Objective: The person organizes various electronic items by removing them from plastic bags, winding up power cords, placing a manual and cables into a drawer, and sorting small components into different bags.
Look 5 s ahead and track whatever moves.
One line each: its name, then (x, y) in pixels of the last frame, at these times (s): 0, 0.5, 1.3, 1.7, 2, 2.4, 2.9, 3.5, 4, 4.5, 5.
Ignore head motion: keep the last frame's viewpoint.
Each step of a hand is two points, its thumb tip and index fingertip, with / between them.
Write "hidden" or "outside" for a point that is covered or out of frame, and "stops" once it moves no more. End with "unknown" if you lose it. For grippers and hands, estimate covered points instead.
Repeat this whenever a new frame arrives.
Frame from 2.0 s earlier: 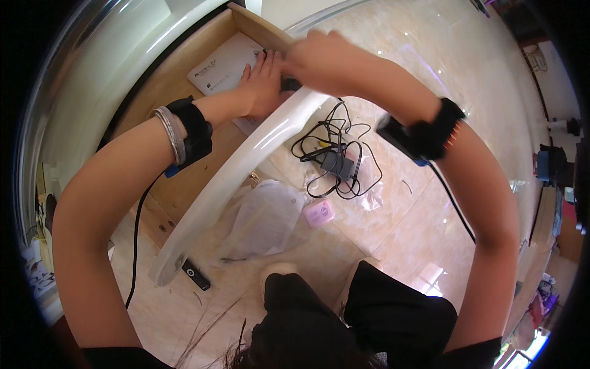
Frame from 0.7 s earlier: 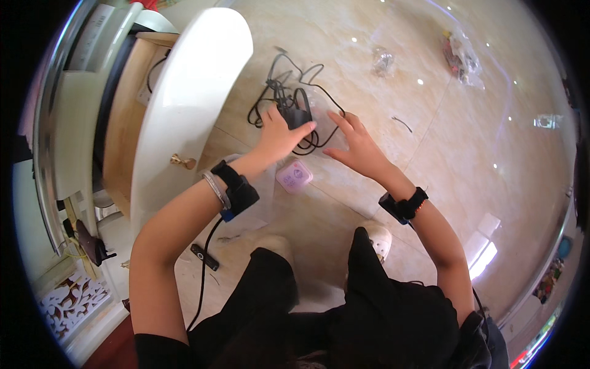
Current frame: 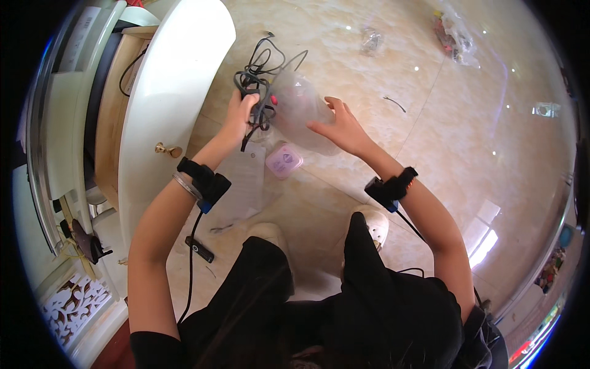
black power adapter with tangled cable: (253, 92) (243, 91) (284, 102) (295, 110) (295, 110) (295, 110) (295, 110) (295, 110) (299, 107) (327, 89) (389, 81)
small clear plastic bag: (304, 113) (342, 121) (493, 118) (492, 125) stops
large translucent bag with papers: (238, 184) (238, 184) (238, 184) (238, 184) (238, 184) (238, 184) (238, 184) (238, 184) (238, 184) (264, 183) (267, 183)
short black power cord: (132, 72) (132, 72) (132, 72) (132, 72) (132, 72) (171, 62) (172, 60) (132, 84) stops
left hand: (258, 92)/(260, 88) (242, 93)/(242, 89) (295, 115)/(269, 84) (168, 94)/(177, 77) (135, 97)/(138, 72) (189, 77)/(177, 41) (168, 65)/(166, 39) (228, 204)/(226, 182) (230, 187)/(216, 178) (242, 185)/(233, 178) (243, 183)/(234, 175)
right hand: (314, 125)/(328, 99) (364, 121)/(370, 107) (494, 132)/(500, 134) (362, 109)/(358, 99) (348, 130)/(337, 107) (368, 141)/(357, 119) (357, 136)/(347, 116) (317, 108)/(316, 93) (306, 114)/(308, 93) (329, 103)/(336, 75) (354, 149)/(349, 119)

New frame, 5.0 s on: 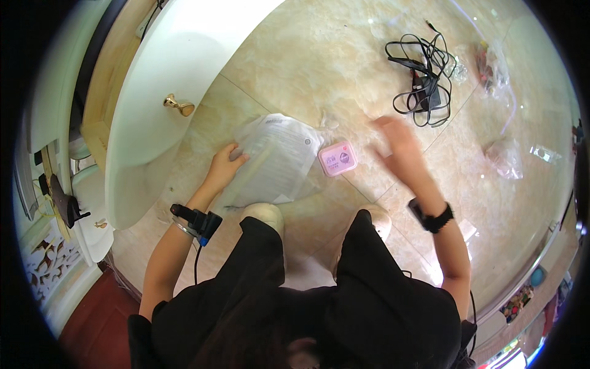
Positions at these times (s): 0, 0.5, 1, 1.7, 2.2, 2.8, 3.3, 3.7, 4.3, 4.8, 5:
small pink box: (338, 158) (342, 144) (344, 152) (359, 168) (373, 107) (447, 96) stops
large translucent bag with papers: (274, 161) (279, 157) (282, 154) (289, 154) (287, 149) (318, 116) (344, 85) (331, 135) (329, 139) (368, 62) (376, 61)
left hand: (246, 156)/(236, 145) (249, 151)/(240, 141) (253, 148)/(244, 141) (257, 146)/(251, 139) (252, 145)/(246, 137) (271, 130)/(272, 121) (255, 105)/(258, 84) (288, 167)/(295, 166) (283, 87)/(278, 81) (229, 44)/(233, 20) (218, 21)/(240, 7)
right hand: (376, 146)/(381, 116) (355, 157)/(347, 130) (349, 162)/(347, 142) (375, 177)/(373, 170) (384, 110)/(386, 96) (364, 138)/(367, 120) (379, 158)/(372, 155) (409, 112)/(402, 105) (381, 95)/(380, 92) (508, 93)/(501, 69) (503, 69)/(497, 50)

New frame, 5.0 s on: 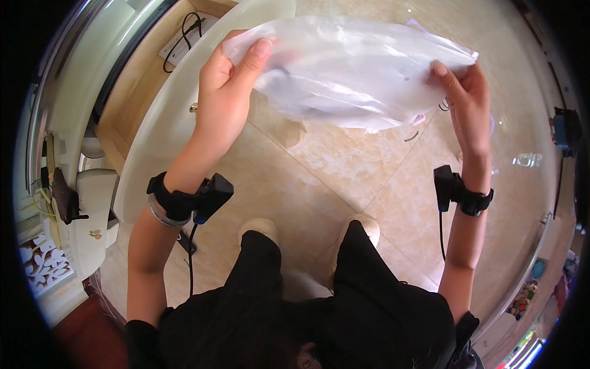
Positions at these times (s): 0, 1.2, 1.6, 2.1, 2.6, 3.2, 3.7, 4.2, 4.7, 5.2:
large translucent bag with papers: (350, 74) (337, 130) (337, 124) (344, 115) (354, 56) (343, 58) (348, 68) (382, 86) (383, 92) (364, 153)
left hand: (264, 43)/(273, 38) (290, 117)/(268, 93) (322, 199)/(340, 188) (309, 160)/(320, 150) outside (317, 6)/(319, 4) (332, 14)/(332, 8) (363, 38)/(367, 32) (354, 47)/(362, 35) (301, 135)/(294, 110)
right hand: (436, 64)/(435, 55) (387, 129)/(385, 124) (389, 168)/(389, 151) (396, 133)/(398, 129) (460, 53)/(463, 39) (430, 64)/(432, 41) (396, 56)/(399, 39) (411, 105)/(399, 85) (371, 113)/(353, 103) (388, 138)/(382, 134)

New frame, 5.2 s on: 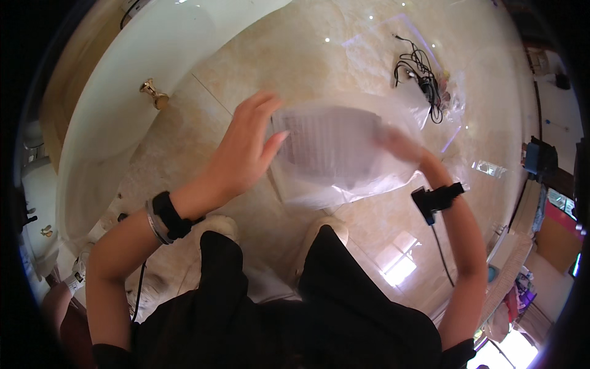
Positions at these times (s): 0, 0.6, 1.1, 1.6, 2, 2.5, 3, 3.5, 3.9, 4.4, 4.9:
large translucent bag with papers: (341, 149) (320, 162) (315, 170) (310, 171) (308, 152) (309, 163) (292, 161) (295, 162) (352, 123) (302, 150) (307, 122)
left hand: (281, 132)/(279, 99) (256, 140)/(250, 140) (266, 155)/(257, 140) (266, 150)/(263, 138) (262, 117)/(265, 108) (286, 193)/(308, 175) (293, 163)/(313, 138) (286, 124)/(285, 109) (289, 87)/(299, 76) (250, 174)/(274, 161) (263, 118)/(262, 113)
right hand: (373, 140)/(366, 134) (357, 167)/(350, 159) (346, 185)/(339, 177) (358, 152)/(360, 130) (368, 138)/(371, 126) (366, 133)/(373, 118) (319, 180)/(317, 154) (342, 185)/(346, 189) (403, 152)/(409, 144) (341, 182)/(333, 173) (348, 131)/(351, 135)

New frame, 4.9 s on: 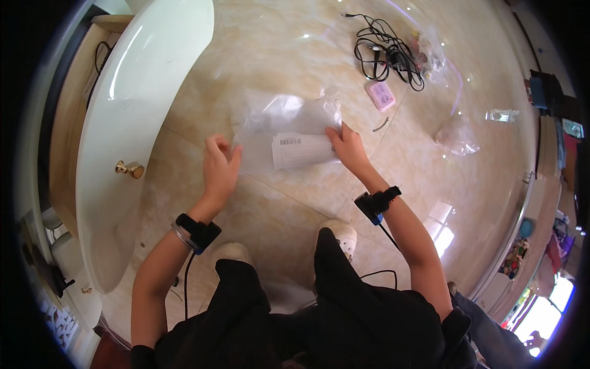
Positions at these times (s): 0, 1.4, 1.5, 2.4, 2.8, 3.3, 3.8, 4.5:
large translucent bag with papers: (288, 134) (288, 124) (288, 123) (285, 142) (276, 155) (275, 155) (275, 155) (303, 74)
left hand: (237, 148)/(236, 143) (299, 158)/(297, 126) (299, 159)/(297, 127) (265, 144)/(267, 136) (265, 170)/(248, 142) (279, 205)/(271, 162) (254, 170)/(238, 152) (202, 138)/(169, 110)
right hand: (327, 131)/(333, 133) (304, 155)/(297, 126) (304, 155)/(297, 126) (356, 99)/(368, 66) (277, 162)/(267, 134) unknown

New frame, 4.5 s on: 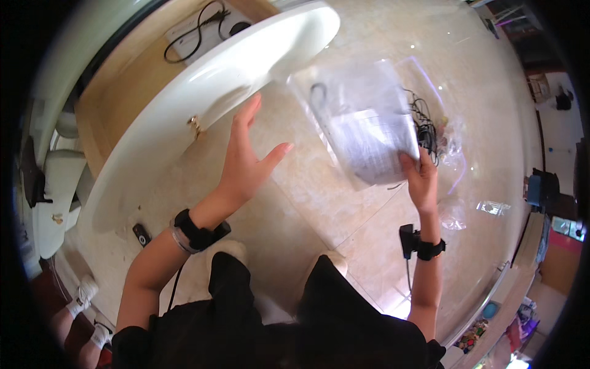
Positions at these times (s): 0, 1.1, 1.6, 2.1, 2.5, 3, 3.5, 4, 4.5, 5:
large translucent bag with papers: (361, 125) (82, 242) (110, 276) (95, 270) (90, 275) (82, 274) (54, 234) (160, 34) (172, 52) (151, 73)
white paper manual: (203, 35) (203, 35) (203, 35) (207, 47) (222, 34) (218, 10) outside (369, 130) (361, 142) (346, 142)
short black power cord: (203, 32) (203, 32) (203, 32) (202, 31) (223, 24) (189, 1) outside (387, 134) (379, 149) (364, 146)
left hand: (280, 137)/(262, 99) (98, 269)/(98, 266) (130, 294)/(121, 282) (111, 287)/(110, 282) (105, 283)/(105, 279) (90, 282)/(87, 280) (59, 270)/(49, 259) (138, 36)/(153, 33) (160, 68)/(168, 63) (126, 112)/(138, 97)
right hand: (401, 160)/(400, 149) (313, 31)/(298, 24) (205, 58)/(198, 25) (210, 65)/(208, 29) (221, 41)/(224, 22) outside unknown

